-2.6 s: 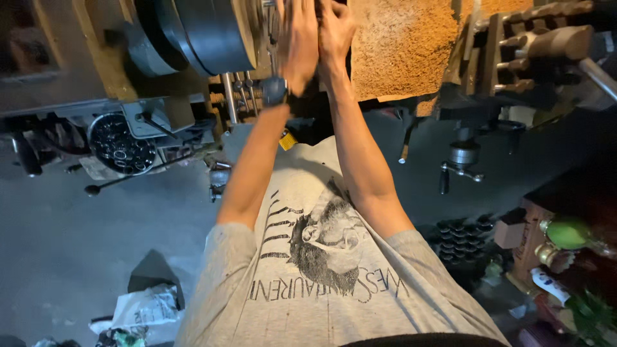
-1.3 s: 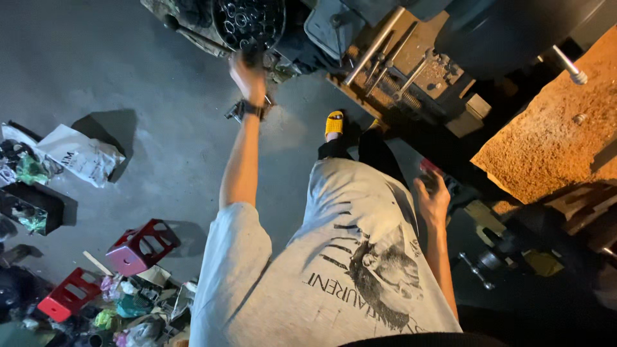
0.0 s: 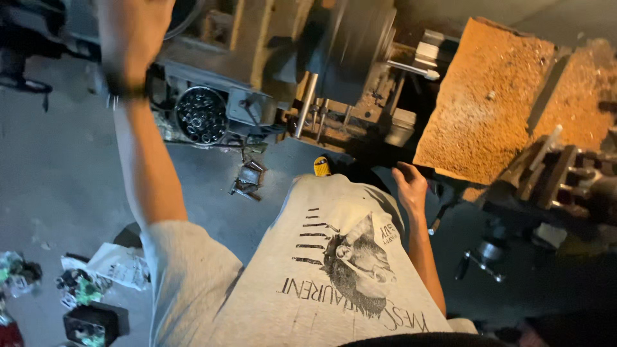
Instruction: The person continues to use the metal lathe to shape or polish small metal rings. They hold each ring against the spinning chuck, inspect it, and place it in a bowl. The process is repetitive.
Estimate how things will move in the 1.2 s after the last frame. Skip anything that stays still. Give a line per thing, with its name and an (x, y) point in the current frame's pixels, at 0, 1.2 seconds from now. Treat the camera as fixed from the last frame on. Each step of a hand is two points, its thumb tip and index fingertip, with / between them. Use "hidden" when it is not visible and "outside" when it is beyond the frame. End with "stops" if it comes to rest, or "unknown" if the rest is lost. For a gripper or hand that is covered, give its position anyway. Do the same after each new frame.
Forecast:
right hand: (393, 173)/(399, 165) (427, 81)/(432, 73)

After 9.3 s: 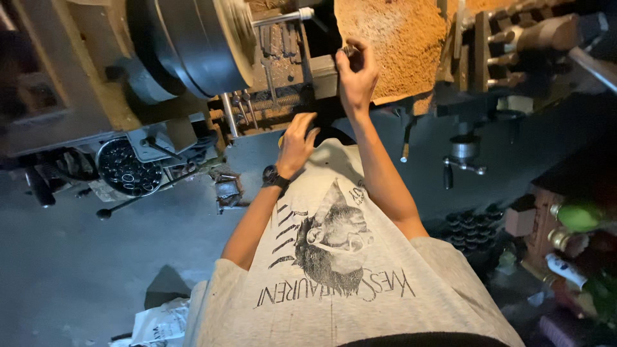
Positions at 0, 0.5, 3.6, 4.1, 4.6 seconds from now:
small metal ring: (348, 49) (309, 11) hidden hidden hidden
left hand: (319, 131)/(317, 116) (306, 19)/outside unknown
right hand: (338, 55)/(347, 46) (303, 11)/outside (304, 11)/(297, 20) (305, 11)/(299, 24) (306, 12)/(304, 28)

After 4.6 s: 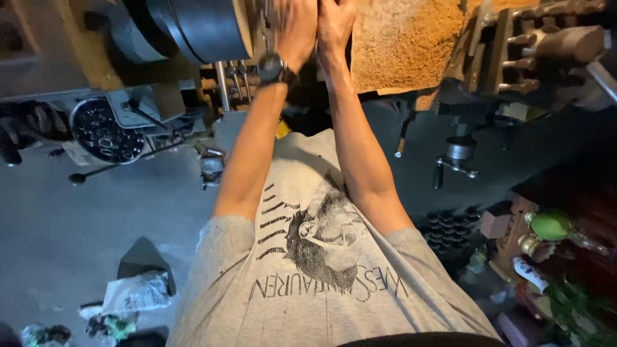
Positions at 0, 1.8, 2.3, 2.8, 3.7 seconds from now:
right hand: outside (353, 146)/(361, 135) (321, 124)/(321, 115) (353, 118)/(356, 108) outside

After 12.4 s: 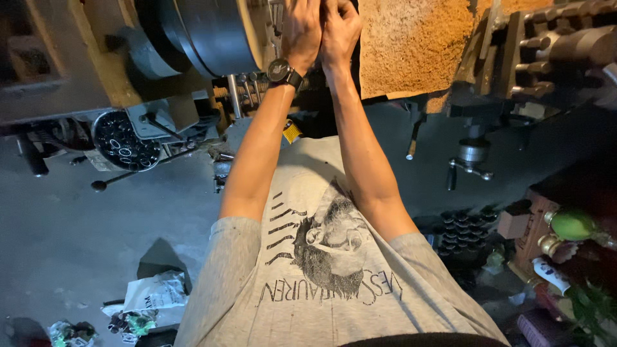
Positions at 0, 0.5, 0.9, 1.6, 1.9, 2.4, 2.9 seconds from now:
small metal ring: hidden hidden hidden (370, 56) (323, 90) (264, 153) hidden
right hand: outside outside outside/(322, 10) (361, 67)/(379, 46) (319, 77)/(323, 70) (264, 151)/(265, 139) (328, 143)/(331, 141)

